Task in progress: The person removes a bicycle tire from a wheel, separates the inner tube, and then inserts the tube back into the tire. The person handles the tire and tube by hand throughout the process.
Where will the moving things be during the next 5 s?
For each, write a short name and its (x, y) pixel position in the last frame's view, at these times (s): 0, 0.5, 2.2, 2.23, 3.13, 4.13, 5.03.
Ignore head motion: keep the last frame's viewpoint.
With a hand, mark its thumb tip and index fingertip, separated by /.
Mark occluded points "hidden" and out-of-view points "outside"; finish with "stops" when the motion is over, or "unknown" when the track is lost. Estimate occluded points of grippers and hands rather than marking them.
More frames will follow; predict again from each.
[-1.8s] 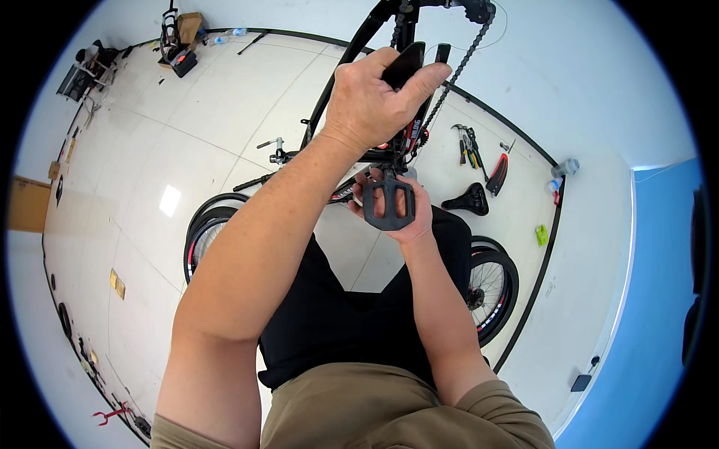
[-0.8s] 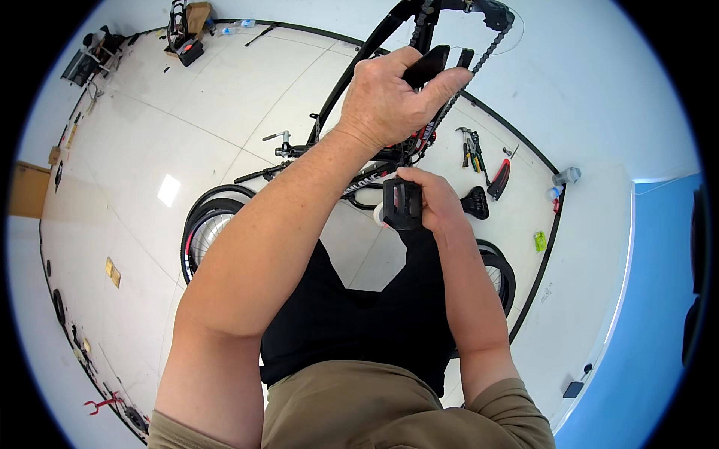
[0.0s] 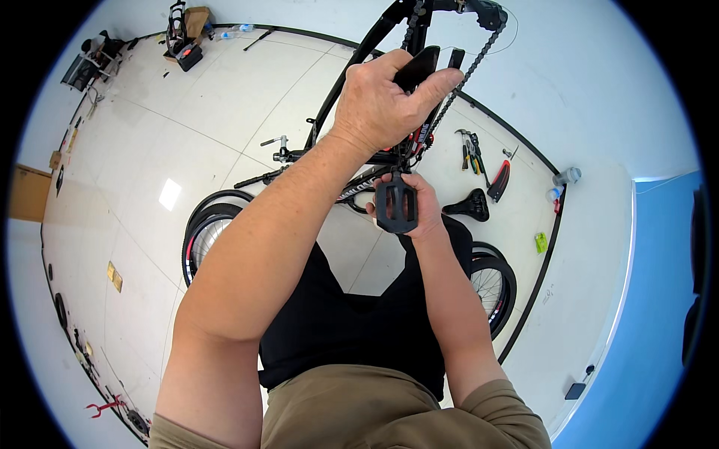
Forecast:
black and red bicycle frame: (380, 146) (377, 144) (378, 147) (377, 149) (395, 138) (400, 143) (400, 140)
black bicycle pedal: (395, 205) (394, 207) (470, 214) (470, 215) (417, 228) (379, 204) (338, 219)
left hand: (461, 85)/(425, 83) (460, 88)/(425, 91) (454, 84)/(424, 89) (455, 84)/(424, 89) (452, 84)/(421, 86) (442, 79)/(415, 83) (427, 74)/(399, 88)
right hand: (404, 174)/(386, 177) (399, 176)/(384, 182) (466, 186)/(468, 194) (467, 189)/(469, 197) (410, 214)/(411, 216) (377, 209)/(379, 199) (333, 223)/(337, 218)

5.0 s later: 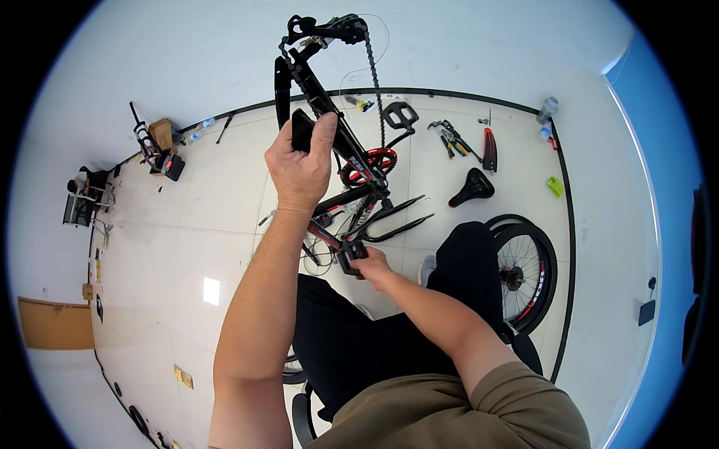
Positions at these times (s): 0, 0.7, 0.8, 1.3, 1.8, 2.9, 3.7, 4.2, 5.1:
black and red bicycle frame: (343, 180) (352, 180) (354, 181) (342, 187) (349, 185) (344, 186) (354, 168) (369, 155) (355, 164)
black bicycle pedal: (353, 258) (405, 239) (407, 239) (361, 255) (368, 231) (374, 251) (381, 228) (412, 198) (395, 206)
left hand: (331, 117)/(321, 138) (324, 110)/(315, 131) (326, 109)/(319, 130) (336, 109)/(326, 126) (333, 112)/(324, 129) (337, 116)/(328, 132) (328, 133)/(320, 145) (290, 147)/(291, 154) (290, 121)/(299, 133)
right hand: (350, 263)/(352, 258) (413, 244)/(412, 243) (412, 245)/(411, 243) (364, 262)/(369, 262) (384, 235)/(372, 238) (399, 242)/(400, 237) (395, 174)/(396, 164) (391, 151)/(391, 150) (412, 150)/(409, 145)

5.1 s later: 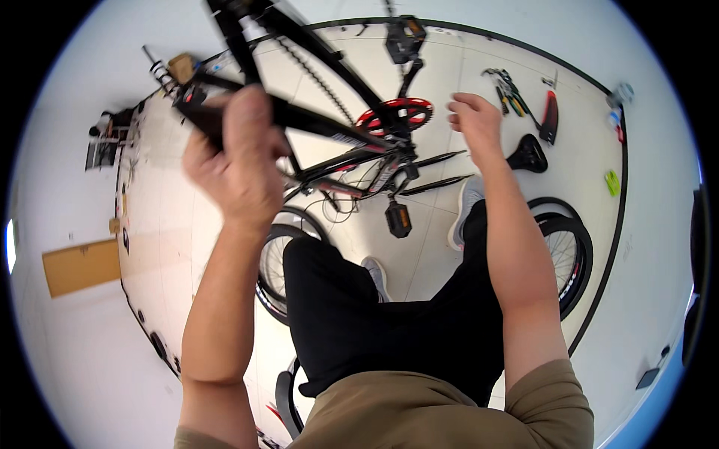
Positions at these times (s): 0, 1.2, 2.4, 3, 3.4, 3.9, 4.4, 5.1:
black and red bicycle frame: (343, 146) (327, 184) (332, 171) (303, 185) (335, 157) (355, 150) (309, 194) (368, 156)
black bicycle pedal: (398, 219) (361, 282) (369, 252) (344, 272) (357, 245) (359, 255) (360, 266) (371, 233)
left hand: (226, 94)/(257, 99) (266, 101)/(296, 127) (346, 144)/(335, 135) (347, 145)/(328, 127) (335, 139)/(319, 118) (306, 150)/(284, 125) (365, 238)/(366, 230) (337, 175)/(355, 170)
right hand: (454, 105)/(451, 97) (453, 199)/(452, 192) (459, 198)/(456, 187) (278, 90)/(273, 26) (253, 97)/(260, 38) (198, 114)/(221, 90) (228, 53)/(260, 42) (400, 118)/(412, 112)

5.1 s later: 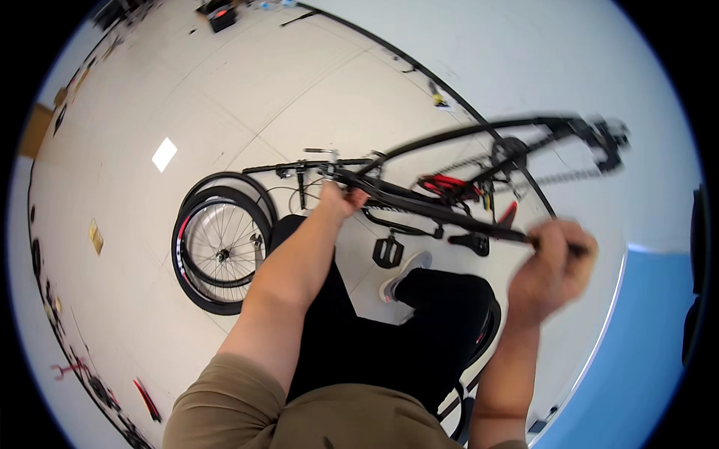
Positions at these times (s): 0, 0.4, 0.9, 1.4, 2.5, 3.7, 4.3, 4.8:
black and red bicycle frame: (421, 193) (423, 200) (421, 172) (387, 142) (389, 162) (400, 155) stops
black bicycle pedal: (388, 253) (393, 248) (382, 211) (346, 175) hidden hidden (373, 178) hidden
left hand: (335, 178)/(353, 183) (378, 177)/(380, 183) (390, 141)/(391, 142) (358, 104)/(359, 110) (363, 153)/(367, 158) (397, 135)/(384, 133) (389, 136)/(393, 145) (394, 135)/(391, 142)
right hand: (552, 230)/(564, 235) (595, 294)/(588, 306) (596, 289)/(587, 300) (502, 247)/(504, 243) (410, 180)/(403, 178) (450, 184)/(446, 180) (423, 174)/(419, 174) (426, 176)/(420, 167)

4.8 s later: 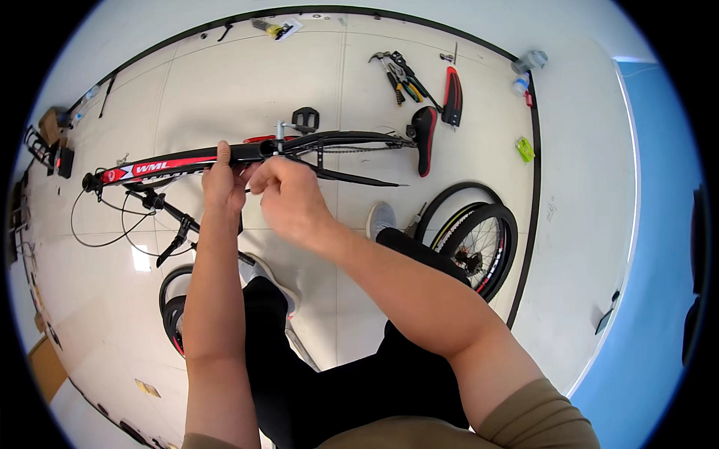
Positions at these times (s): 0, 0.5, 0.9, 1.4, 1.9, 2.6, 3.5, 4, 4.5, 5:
black and red bicycle frame: (253, 154) (247, 156) (239, 154) (229, 165) (229, 164) (229, 172) (252, 152) (280, 135) stops
black bicycle pedal: hidden hidden hidden (233, 222) (242, 217) (258, 213) (271, 184) (299, 168) stops
left hand: (226, 144)/(235, 149) (226, 143)/(234, 149) (224, 146)/(235, 153) (239, 143)/(244, 153) (233, 144)/(257, 149) (252, 153)/(261, 161) (261, 174)/(275, 168) (239, 174)/(259, 168) (270, 221)/(267, 212) (317, 305)/(313, 296)
right hand: (273, 185)/(257, 182) outside (180, 395)/(135, 399) (292, 171)/(276, 134) (251, 171)/(237, 142) (257, 169)/(262, 157) (266, 157)/(269, 151) (249, 169)/(255, 155) (294, 266)/(295, 250) (340, 310)/(339, 292)

